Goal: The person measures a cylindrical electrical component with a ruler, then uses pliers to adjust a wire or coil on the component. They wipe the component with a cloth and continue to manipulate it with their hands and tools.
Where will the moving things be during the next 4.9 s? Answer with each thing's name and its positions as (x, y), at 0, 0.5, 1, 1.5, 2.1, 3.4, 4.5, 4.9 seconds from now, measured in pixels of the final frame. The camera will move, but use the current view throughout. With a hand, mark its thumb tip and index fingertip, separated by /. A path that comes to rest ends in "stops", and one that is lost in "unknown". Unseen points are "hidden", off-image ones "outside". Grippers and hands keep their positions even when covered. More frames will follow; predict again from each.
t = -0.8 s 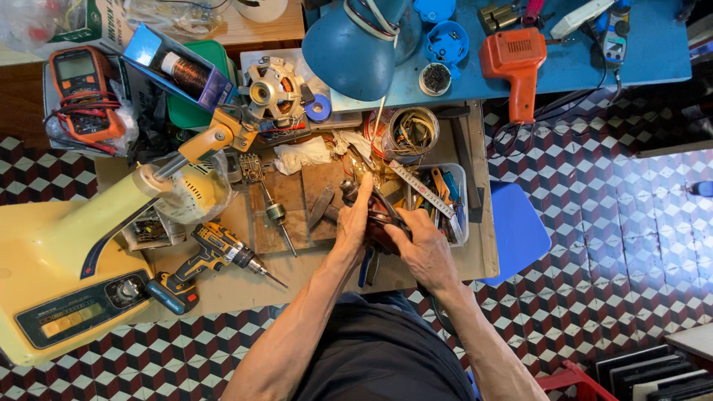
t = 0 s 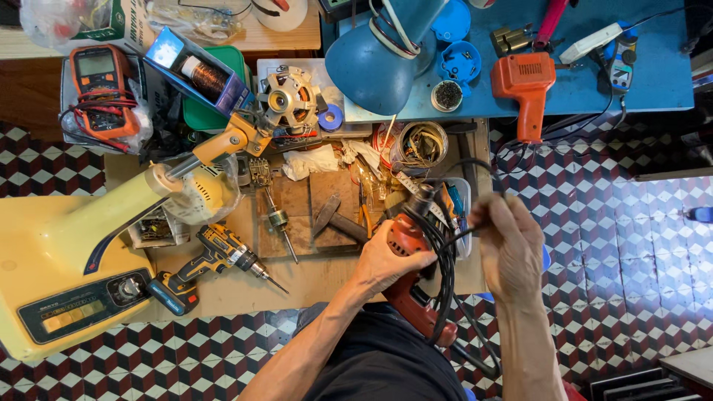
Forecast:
red corded electric drill: (410, 267) (386, 242) (416, 257) (436, 264) (409, 243) (366, 233) (369, 203) (369, 203)
black drill power cord with plug: (457, 236) (517, 235) (470, 278) (502, 265) (466, 279) (563, 352) outside outside
left hand: (428, 258)/(410, 227) (406, 227)/(383, 209) (443, 249)/(415, 224) (460, 274)/(434, 229) (435, 241)/(404, 215) (377, 202)/(342, 208) (526, 314)/(504, 295) outside
right hand: (505, 208)/(492, 208) (570, 285)/(560, 281) (555, 295)/(537, 285) (512, 252)/(496, 248) (576, 315)/(585, 307) (626, 378)/(607, 375) outside outside/(692, 389)

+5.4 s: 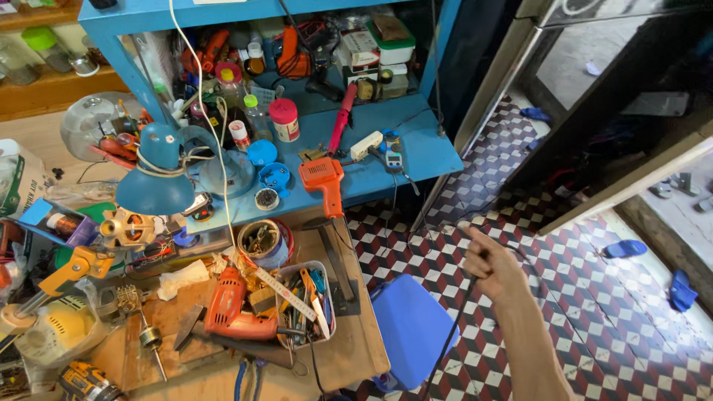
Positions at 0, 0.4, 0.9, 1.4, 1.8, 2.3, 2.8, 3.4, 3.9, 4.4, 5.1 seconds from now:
black drill power cord with plug: (474, 278) (509, 198) (386, 182) (372, 179) (371, 177) (372, 175) (373, 174) (373, 176) (374, 178) (374, 176) (383, 173)
white power strip: (367, 145) (367, 145) (367, 145) (368, 154) (366, 155) (368, 155) (369, 156) (369, 155) (372, 155) (374, 157) (367, 139)
left hand: (392, 375)/(394, 384) (391, 328)/(389, 333) (355, 177)/(350, 167) (359, 161)/(357, 159) (359, 163)/(355, 161) (358, 163)/(355, 163) (358, 165)/(356, 162) (360, 162)/(356, 161) (362, 163)/(358, 162) (365, 163)/(360, 159) (330, 216)/(315, 190)
right hand: (473, 232)/(465, 236) (510, 141)/(506, 146) (393, 173)/(388, 175) (377, 176)/(373, 191) (376, 177)/(376, 194) (378, 175)/(375, 185) (379, 174)/(376, 188) (380, 176)/(377, 187) (378, 179)/(378, 190) (375, 177)/(376, 187) (398, 161)/(402, 161)

